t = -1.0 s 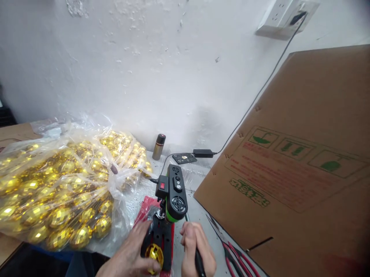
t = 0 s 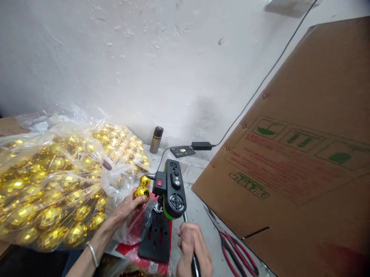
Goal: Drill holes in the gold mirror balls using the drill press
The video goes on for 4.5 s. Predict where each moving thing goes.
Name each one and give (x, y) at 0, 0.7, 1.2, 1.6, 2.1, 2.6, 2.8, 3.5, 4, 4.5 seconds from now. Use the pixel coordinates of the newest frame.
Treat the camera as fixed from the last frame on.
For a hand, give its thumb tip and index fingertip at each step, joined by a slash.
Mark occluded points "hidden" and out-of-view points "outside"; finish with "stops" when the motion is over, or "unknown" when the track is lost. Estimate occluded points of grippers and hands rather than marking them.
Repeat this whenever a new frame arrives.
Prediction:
drill press lever with black grip: (191, 245) (193, 250) (193, 251) (197, 245) (198, 245) (188, 255) (188, 256) (187, 255) (186, 253) (184, 253)
gold mirror ball: (140, 195) (139, 224) (143, 224) (147, 223) (155, 227) (157, 230) (157, 231) (157, 231) (157, 230) (158, 228)
left hand: (147, 196)/(145, 194) (141, 222)/(140, 216) (144, 213)/(146, 217) (151, 222)/(145, 213) (157, 234)/(155, 216) (158, 239)/(157, 221) (158, 239)/(157, 222) (159, 240)/(157, 223) (157, 238)/(157, 220) (160, 236)/(159, 217)
right hand: (188, 229)/(176, 247) (188, 230)/(177, 246) (187, 233)/(177, 247) (191, 224)/(182, 246) (191, 222)/(184, 244) (185, 238)/(175, 251) (182, 242)/(173, 254) (182, 245)/(172, 254) (183, 244)/(171, 251) (185, 240)/(174, 252)

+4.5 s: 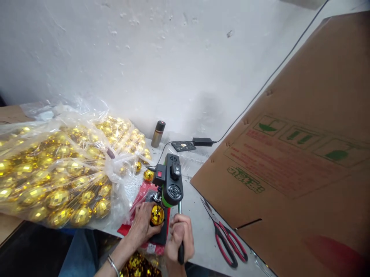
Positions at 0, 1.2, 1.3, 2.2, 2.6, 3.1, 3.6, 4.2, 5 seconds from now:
drill press lever with black grip: (180, 233) (188, 230) (189, 229) (190, 232) (189, 234) (184, 232) (183, 233) (182, 233) (191, 223)
gold mirror ball: (149, 175) (140, 185) (141, 195) (155, 215) (157, 214) (156, 216) (156, 216) (157, 215) (153, 233)
left hand: (158, 222)/(158, 205) (145, 185)/(141, 178) (143, 190)/(140, 186) (155, 224)/(156, 207) (159, 221)/(156, 212) (156, 225)/(155, 212) (159, 225)/(155, 212) (159, 224)/(156, 211) (153, 247)/(153, 213)
right hand: (182, 223)/(171, 232) (184, 215)/(174, 228) (185, 213)/(176, 226) (184, 215)/(175, 224) (183, 219)/(174, 232) (181, 227)/(170, 237) (180, 228)/(169, 235) (180, 227)/(170, 236) (189, 207)/(177, 220)

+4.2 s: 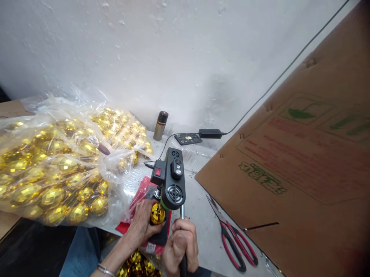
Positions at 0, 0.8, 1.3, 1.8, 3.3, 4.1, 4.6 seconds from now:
drill press lever with black grip: (183, 240) (193, 234) (191, 236) (189, 238) (189, 244) (184, 240) (184, 241)
gold mirror ball: (157, 213) (154, 231) hidden hidden hidden hidden hidden
gold mirror ball: hidden hidden hidden (141, 186) (158, 213) stops
left hand: (161, 220)/(157, 208) (154, 243)/(154, 209) unknown
right hand: (180, 234)/(168, 241) (190, 215)/(176, 229) unknown

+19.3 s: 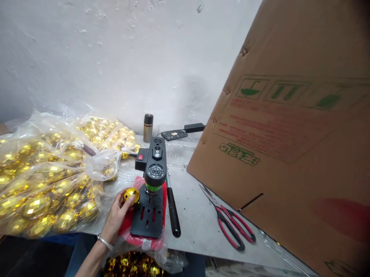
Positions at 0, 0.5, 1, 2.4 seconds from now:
drill press lever with black grip: (172, 204) (172, 204) (172, 204) (172, 216)
gold mirror ball: (131, 198) (146, 206) (151, 208) (154, 209)
left hand: (133, 192)/(131, 188) (149, 212)/(144, 197) (153, 216)/(153, 198) (157, 219)/(155, 202)

